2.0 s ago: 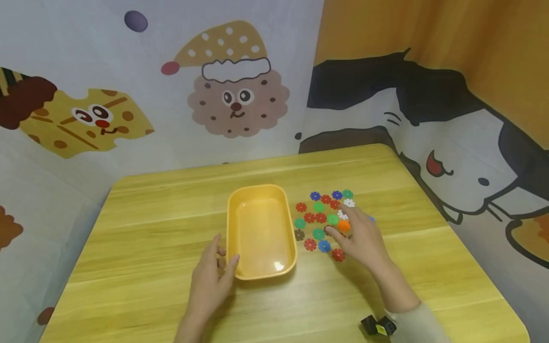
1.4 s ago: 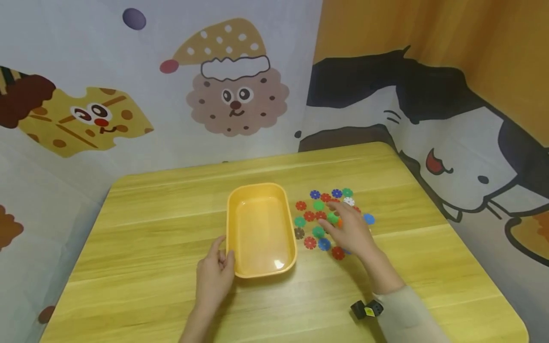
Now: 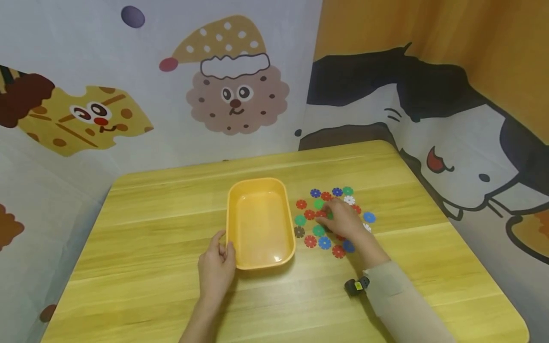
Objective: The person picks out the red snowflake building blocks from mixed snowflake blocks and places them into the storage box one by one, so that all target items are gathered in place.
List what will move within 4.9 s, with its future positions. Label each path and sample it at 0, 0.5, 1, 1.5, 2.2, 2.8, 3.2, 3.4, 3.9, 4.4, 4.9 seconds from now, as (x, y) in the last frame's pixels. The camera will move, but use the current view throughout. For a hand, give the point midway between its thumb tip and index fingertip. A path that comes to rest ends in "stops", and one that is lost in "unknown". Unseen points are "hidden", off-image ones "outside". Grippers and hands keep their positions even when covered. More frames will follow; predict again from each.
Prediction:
red snowflake block: (322, 214) (321, 214) (321, 215) (320, 212) (296, 196) (281, 198) (270, 197) (265, 196) (258, 197) (250, 199) (251, 207)
left hand: (229, 238) (229, 238) (228, 239) (230, 245) (233, 247) stops
right hand: (321, 216) (319, 215) (318, 217) (318, 214) (294, 198) (279, 200) (267, 199) (264, 199) (256, 198) (248, 203) (249, 205)

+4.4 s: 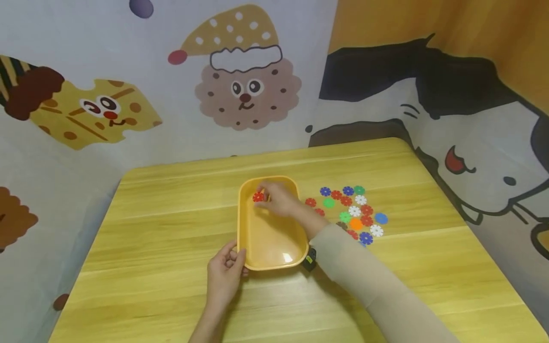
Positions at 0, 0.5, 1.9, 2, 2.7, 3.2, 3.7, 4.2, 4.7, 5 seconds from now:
red snowflake block: (259, 197) (259, 205) stops
right hand: (257, 200) (257, 203) (298, 184) (299, 185) (303, 194) (307, 194) (310, 199) (308, 204) stops

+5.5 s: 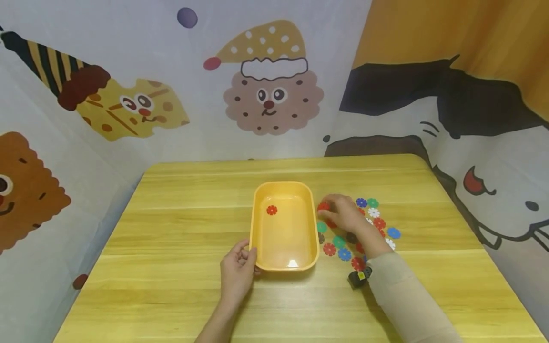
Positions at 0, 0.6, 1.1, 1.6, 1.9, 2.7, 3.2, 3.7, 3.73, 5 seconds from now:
red snowflake block: (323, 207) (321, 193) (306, 195) (292, 199) (284, 204) (273, 211) (273, 217) stops
right hand: (320, 208) (319, 193) (303, 196) (290, 201) (282, 205) (270, 216) (270, 223) (269, 214) (270, 212) (312, 198)

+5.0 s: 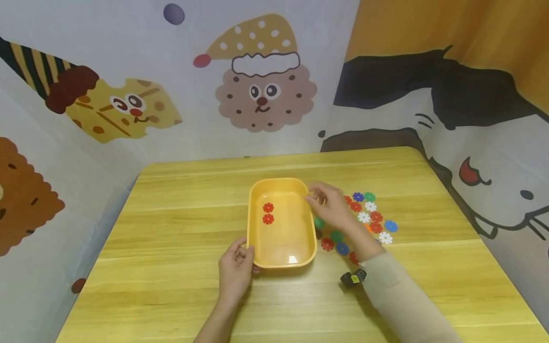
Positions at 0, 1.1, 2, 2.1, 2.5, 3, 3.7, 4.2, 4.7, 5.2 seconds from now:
red snowflake block: (329, 217) (329, 217) (329, 217) (329, 217) (329, 215) (330, 215) (323, 200) (308, 202) (289, 210) (276, 218)
right hand: (308, 194) (324, 209) (329, 218) (330, 219) (328, 218) (327, 221) (321, 202) (305, 204) (286, 213) (274, 220)

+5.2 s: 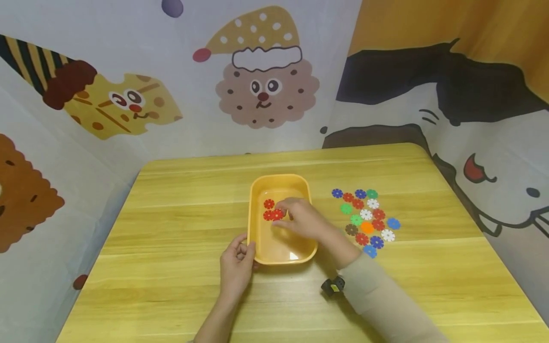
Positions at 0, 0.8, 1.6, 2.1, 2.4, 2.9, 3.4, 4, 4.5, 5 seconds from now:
red snowflake block: (277, 215) (270, 224) stops
right hand: (275, 218) (269, 229) (268, 211) (294, 197) (303, 199) (316, 207) (320, 220) (327, 235) (331, 244) (331, 241)

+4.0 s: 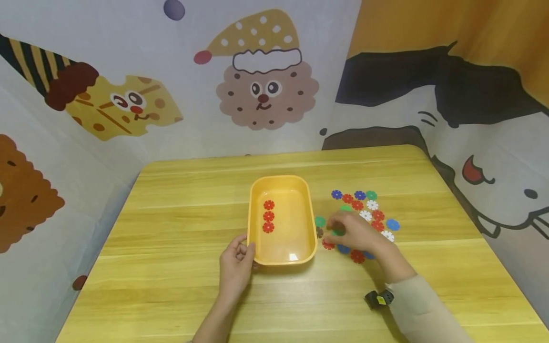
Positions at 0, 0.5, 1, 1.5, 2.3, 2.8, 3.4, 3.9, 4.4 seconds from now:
red snowflake block: (328, 245) (328, 243) (327, 238) (325, 235) (324, 230) (325, 229) (328, 226) stops

